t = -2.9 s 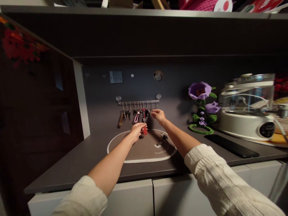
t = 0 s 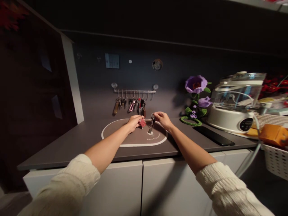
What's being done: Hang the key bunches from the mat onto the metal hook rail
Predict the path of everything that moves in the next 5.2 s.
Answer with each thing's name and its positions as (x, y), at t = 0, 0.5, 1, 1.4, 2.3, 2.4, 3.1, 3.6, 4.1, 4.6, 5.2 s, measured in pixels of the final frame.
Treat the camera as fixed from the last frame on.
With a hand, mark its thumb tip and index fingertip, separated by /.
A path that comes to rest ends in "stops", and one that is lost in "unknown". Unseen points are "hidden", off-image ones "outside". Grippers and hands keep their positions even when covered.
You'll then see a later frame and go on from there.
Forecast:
key bunch with red tag: (142, 123) (141, 122) (140, 122) (140, 122) (141, 120) (141, 120) (139, 119) (141, 120) (143, 119) (150, 112) (155, 101)
dark key bunch with long key: (153, 120) (151, 108) (149, 101) (149, 101) stops
left hand: (143, 117)/(144, 117) (143, 116)/(143, 117) (142, 116)/(142, 116) (142, 116)/(143, 116) (143, 115)/(142, 115) (143, 115)/(142, 115) (142, 114)/(139, 114) (142, 114)/(139, 114) (143, 115)/(142, 114) (144, 119)/(144, 120) (146, 124)/(146, 124)
right hand: (153, 113)/(153, 115) (151, 102)/(151, 104) (151, 94)/(151, 96) (151, 94)/(150, 96) (151, 101)/(150, 100) (151, 102)/(150, 101) (141, 116)/(141, 117) (142, 115)/(142, 116) (144, 114)/(144, 115) (150, 109)/(151, 111) (155, 96)/(155, 97)

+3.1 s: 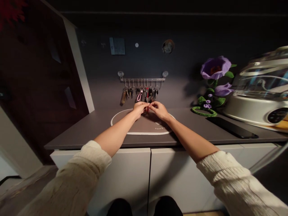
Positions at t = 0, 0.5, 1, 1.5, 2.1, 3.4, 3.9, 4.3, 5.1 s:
key bunch with red tag: (148, 109) (149, 110) (152, 108) (159, 102) (164, 90) (160, 92) stops
left hand: (150, 104)/(147, 104) (150, 104)/(147, 104) (151, 104)/(150, 104) (153, 109)/(152, 110) (155, 114)/(154, 115) (151, 113)/(148, 106) (140, 125)/(128, 103) (139, 126)/(126, 104) (132, 98)/(122, 90)
right hand: (149, 106)/(149, 107) (150, 105)/(150, 106) (152, 104)/(153, 105) (159, 98)/(159, 100) (165, 85)/(164, 86) unknown

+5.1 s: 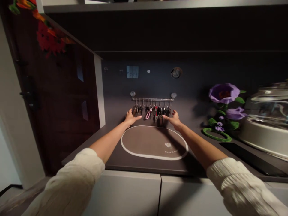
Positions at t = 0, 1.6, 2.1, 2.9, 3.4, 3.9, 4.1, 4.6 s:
key bunch with red tag: (169, 112) (166, 101) (161, 105) (170, 128) hidden hidden hidden hidden
key bunch with brown leather strap: (134, 112) hidden hidden (135, 138) stops
key bunch with pink loop: (148, 113) (149, 103) (145, 109) (149, 138) stops
right hand: (163, 115)/(173, 110) (164, 100)/(164, 100) (156, 106)/(158, 105) (168, 129)/(168, 130) (174, 130)/(173, 128) (158, 116)/(159, 130) (165, 118)/(165, 135) (166, 124)/(166, 141)

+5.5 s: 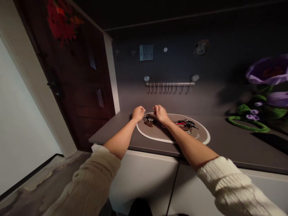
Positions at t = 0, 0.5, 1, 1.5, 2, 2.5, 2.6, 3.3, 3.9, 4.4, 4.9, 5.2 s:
small silver key bunch: hidden hidden hidden (147, 116) (149, 115) (150, 112) (149, 112) (149, 94) (148, 93) (149, 95) stops
left hand: (145, 110)/(145, 111) (144, 116)/(144, 117) (144, 114)/(145, 115) (147, 112)/(147, 113) (149, 110)/(148, 111) (150, 109)/(149, 110) (149, 108)/(149, 109) (143, 106)/(145, 108) (144, 106)/(145, 108) (143, 106)/(145, 108) (143, 107)/(144, 108) (145, 110)/(146, 110)
right hand: (155, 105)/(153, 109) (152, 115)/(150, 115) (151, 115)/(150, 116) (150, 115)/(149, 115) (150, 112)/(150, 112) (151, 110)/(152, 111) (151, 110)/(152, 110) (152, 91)/(152, 92) (151, 90)/(151, 90) (150, 94)/(151, 93) (151, 100)/(152, 100) (152, 108)/(152, 106)

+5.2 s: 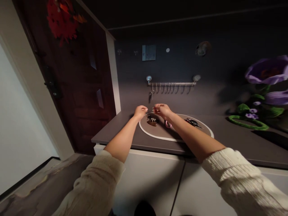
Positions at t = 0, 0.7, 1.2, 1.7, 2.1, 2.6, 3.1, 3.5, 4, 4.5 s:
small black-headed key bunch: hidden (149, 117) (149, 117) (149, 114) (150, 111) (152, 113) (153, 112) (155, 111) (158, 100) (157, 92)
left hand: (147, 109)/(148, 110) (147, 116)/(148, 116) (148, 114)/(148, 115) (147, 110)/(149, 111) (149, 108)/(150, 109) (153, 109)/(152, 109) (153, 108)/(152, 109) (152, 108)/(151, 108) (152, 110)/(153, 112) (153, 112)/(153, 113)
right hand: (155, 107)/(155, 106) (155, 117)/(152, 117) (155, 117)/(152, 117) (154, 117)/(153, 117) (154, 113)/(153, 112) (153, 110)/(154, 111) (154, 110)/(155, 111) (156, 108)/(157, 109) (159, 97)/(160, 97) (158, 90)/(158, 89)

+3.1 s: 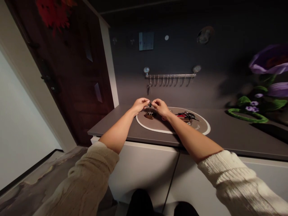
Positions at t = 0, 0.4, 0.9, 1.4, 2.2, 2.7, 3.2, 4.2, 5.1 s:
small black-headed key bunch: (150, 105) (152, 103) (155, 92) (155, 84) (153, 87) stops
left hand: (150, 101)/(150, 102) (149, 101)/(149, 101) (150, 103)/(150, 105) (150, 105)/(151, 107) (150, 105)/(150, 107) (149, 105)/(149, 106) (148, 104)/(148, 105) (149, 110)/(150, 111) (150, 105)/(150, 106)
right hand: (152, 103)/(153, 104) (153, 101)/(155, 102) (157, 90)/(157, 90) (156, 82)/(156, 82) (155, 84)/(155, 84) (155, 87)/(155, 86) (158, 95)/(157, 94) (155, 111)/(153, 112) (154, 110)/(152, 110)

